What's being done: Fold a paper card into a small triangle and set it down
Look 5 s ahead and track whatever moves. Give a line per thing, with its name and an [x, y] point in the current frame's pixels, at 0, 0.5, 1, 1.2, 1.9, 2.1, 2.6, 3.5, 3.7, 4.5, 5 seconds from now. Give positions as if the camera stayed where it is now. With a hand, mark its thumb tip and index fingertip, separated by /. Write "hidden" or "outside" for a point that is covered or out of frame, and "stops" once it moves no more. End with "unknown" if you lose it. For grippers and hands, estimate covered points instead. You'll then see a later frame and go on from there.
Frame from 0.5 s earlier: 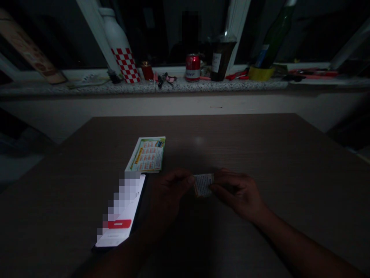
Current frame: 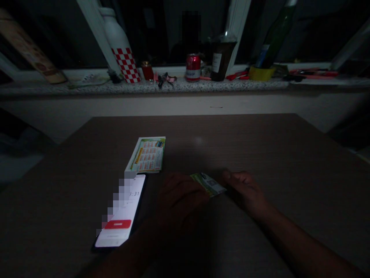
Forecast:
small green and white paper card: [208, 185] [208, 180] [207, 194] [207, 192] [208, 190] [208, 190] [207, 187] [207, 188] [208, 190] [208, 190] [209, 186]
left hand: [204, 200]/[209, 199] [208, 200]/[215, 198] [204, 195]/[206, 197] [203, 194]/[204, 196] [196, 193]/[200, 196] [199, 193]/[202, 193] [195, 191]/[199, 189] [199, 197]/[201, 168] [205, 210]/[209, 177] [203, 197]/[207, 179] [207, 204]/[209, 193]
right hand: [224, 172]/[224, 195] [218, 188]/[215, 194] [215, 199]/[213, 202] [216, 198]/[210, 196] [218, 195]/[210, 193] [218, 195]/[213, 193] [221, 194]/[215, 192] [221, 187]/[216, 180] [219, 187]/[214, 178] [218, 189]/[210, 188] [219, 182]/[217, 182]

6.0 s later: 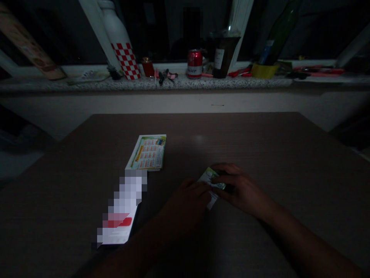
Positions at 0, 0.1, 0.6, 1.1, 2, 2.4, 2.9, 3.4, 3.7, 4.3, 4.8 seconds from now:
left hand: [205, 206]/[214, 202] [203, 206]/[212, 203] [202, 204]/[210, 204] [204, 199]/[207, 198] [204, 189]/[201, 192] [204, 188]/[200, 192] [203, 188]/[199, 190] [204, 189]/[199, 192] [210, 195]/[200, 191] [194, 192]/[195, 191] [196, 195]/[198, 193]
right hand: [215, 189]/[209, 183] [215, 191]/[210, 185] [217, 194]/[210, 190] [218, 197]/[211, 188] [218, 194]/[212, 189] [216, 197]/[211, 189] [218, 197]/[208, 186] [217, 199]/[204, 189] stops

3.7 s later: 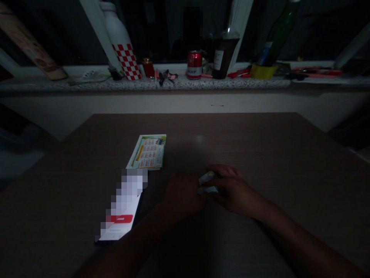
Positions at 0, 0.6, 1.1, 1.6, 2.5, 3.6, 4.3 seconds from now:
left hand: [207, 193]/[199, 189] [192, 190]/[193, 189] [194, 192]/[196, 191] [202, 193]/[198, 188] [196, 193]/[199, 188] [209, 198]/[206, 189] [210, 188]/[209, 189]
right hand: [214, 196]/[202, 187] [216, 196]/[203, 185] [216, 197]/[204, 187] [215, 197]/[202, 187] [218, 198]/[203, 187] [219, 197]/[208, 188] [222, 190]/[218, 190]

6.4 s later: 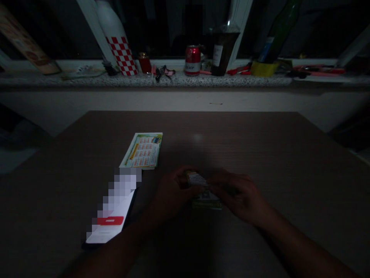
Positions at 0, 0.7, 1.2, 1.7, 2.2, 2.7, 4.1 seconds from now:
small green and white paper card: [204, 192] [205, 190] [208, 187] [207, 183] [207, 187] stops
left hand: [205, 189]/[199, 172] [199, 186]/[200, 164] [209, 204]/[213, 180] [204, 204]/[210, 199] [204, 205]/[209, 199] [204, 207]/[209, 202] [196, 182]/[197, 184]
right hand: [213, 189]/[207, 185] [213, 187]/[207, 178] [213, 179]/[205, 180] [213, 185]/[206, 190] stops

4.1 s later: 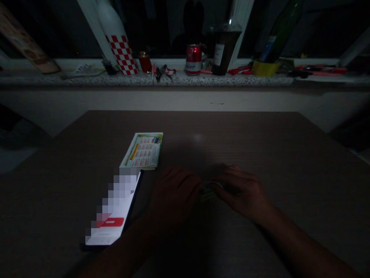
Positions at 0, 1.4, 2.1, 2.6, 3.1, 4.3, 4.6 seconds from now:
small green and white paper card: [208, 189] [204, 184] [204, 179] [207, 186] [211, 192] [208, 191] [204, 188]
left hand: [199, 185]/[200, 187] [207, 194]/[206, 195] [181, 173]/[181, 176] [198, 191]/[200, 193] [208, 202]/[205, 208] [204, 199]/[202, 201] [191, 185]/[192, 187]
right hand: [214, 187]/[212, 185] [216, 194]/[209, 197] [225, 190]/[222, 190] [219, 192]/[218, 190] [219, 196]/[221, 199] [211, 200]/[210, 205] [218, 198]/[216, 198]

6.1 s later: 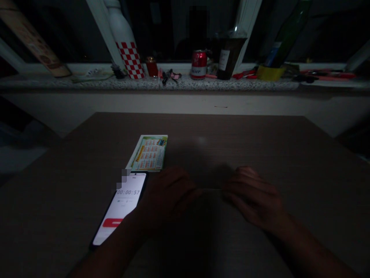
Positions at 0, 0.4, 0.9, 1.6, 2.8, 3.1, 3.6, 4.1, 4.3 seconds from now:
small green and white paper card: [210, 189] [211, 192] [208, 199] [211, 201] [216, 194] stops
left hand: [198, 191]/[195, 193] [189, 180]/[188, 164] [199, 181]/[193, 163] [202, 183]/[204, 184] [211, 192]/[213, 188] stops
right hand: [226, 194]/[222, 194] [222, 186]/[222, 187] [228, 194]/[215, 196] [218, 224]/[217, 202] [217, 190]/[227, 207] stops

